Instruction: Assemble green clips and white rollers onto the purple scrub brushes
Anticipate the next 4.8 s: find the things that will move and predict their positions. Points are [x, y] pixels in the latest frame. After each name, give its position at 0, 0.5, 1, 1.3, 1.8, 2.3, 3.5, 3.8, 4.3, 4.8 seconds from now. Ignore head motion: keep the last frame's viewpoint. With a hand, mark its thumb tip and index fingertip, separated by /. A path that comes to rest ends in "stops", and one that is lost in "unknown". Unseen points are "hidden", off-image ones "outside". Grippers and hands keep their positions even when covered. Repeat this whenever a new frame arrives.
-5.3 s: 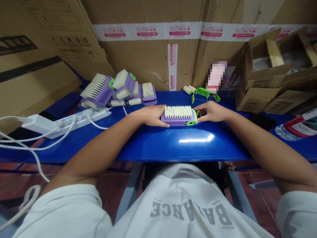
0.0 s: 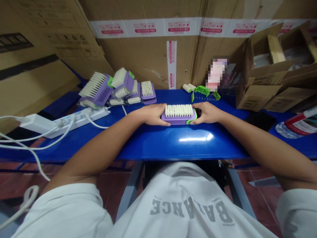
right hand: [188, 125]/[190, 115] [188, 125]/[190, 115] [188, 125]/[192, 115] [187, 125]/[193, 115] [188, 125]/[192, 115] [187, 125]/[191, 115] [194, 124]/[190, 116] stops

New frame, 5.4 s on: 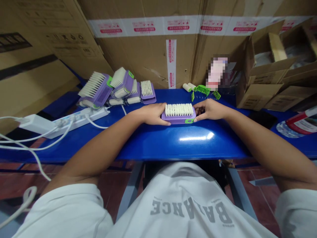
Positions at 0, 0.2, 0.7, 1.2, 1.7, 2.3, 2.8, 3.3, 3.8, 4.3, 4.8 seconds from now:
purple scrub brush with white bristles: [178, 114] [178, 114] [179, 115] [178, 121] [176, 120] [173, 112] [168, 108] [169, 108] [166, 107] stops
green clip with metal spring: [192, 96] [192, 96] [192, 96] [192, 96] [194, 99] [197, 103] [195, 109] [197, 114] [203, 109] [208, 106] [208, 106]
left hand: [170, 125]/[170, 111] [170, 126]/[169, 111] [168, 129]/[165, 115] [166, 112]/[181, 106] [167, 125]/[177, 113] [174, 122]/[173, 102] [174, 116]/[168, 100] [174, 112]/[172, 99] [170, 109]/[166, 94] [168, 108]/[166, 99] [172, 116]/[169, 96]
right hand: [194, 123]/[190, 116] [194, 124]/[189, 115] [199, 107]/[195, 94] [197, 108]/[196, 92] [194, 109]/[194, 97] [195, 106]/[196, 99] [196, 112]/[194, 109] [196, 115]/[194, 117] [197, 113]/[196, 107] [204, 112]/[204, 107] [210, 103]/[207, 100]

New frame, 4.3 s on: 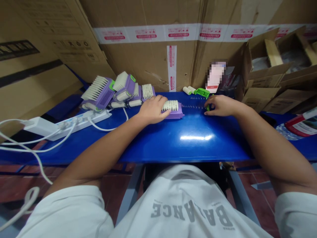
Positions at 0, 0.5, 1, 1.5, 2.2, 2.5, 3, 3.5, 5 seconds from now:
left hand: [169, 110]/[166, 102] [173, 119]/[169, 99] stops
right hand: [204, 114]/[204, 109] [210, 106]/[207, 103] [209, 108]/[207, 106] [210, 112]/[205, 105] [215, 114]/[206, 108] [213, 115]/[206, 108] [212, 115]/[204, 109] [212, 117]/[206, 110] [211, 118]/[207, 111]

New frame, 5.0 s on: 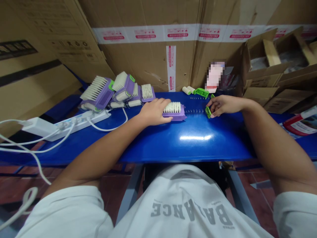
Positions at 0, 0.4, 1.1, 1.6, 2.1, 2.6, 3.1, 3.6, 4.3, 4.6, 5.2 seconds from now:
green clip with metal spring: [208, 112] [207, 113] [206, 113] [204, 113] [202, 114] [202, 114] [202, 115] [204, 114] [208, 114] stops
right hand: [211, 118]/[206, 111] [211, 118]/[204, 111] [209, 119]/[203, 112] [208, 119]/[202, 112] [205, 121]/[199, 112] [205, 120]/[200, 112] [202, 116]/[212, 115] [202, 116]/[207, 118] [205, 118]/[213, 118] [206, 117]/[211, 118] [204, 117]/[210, 118]

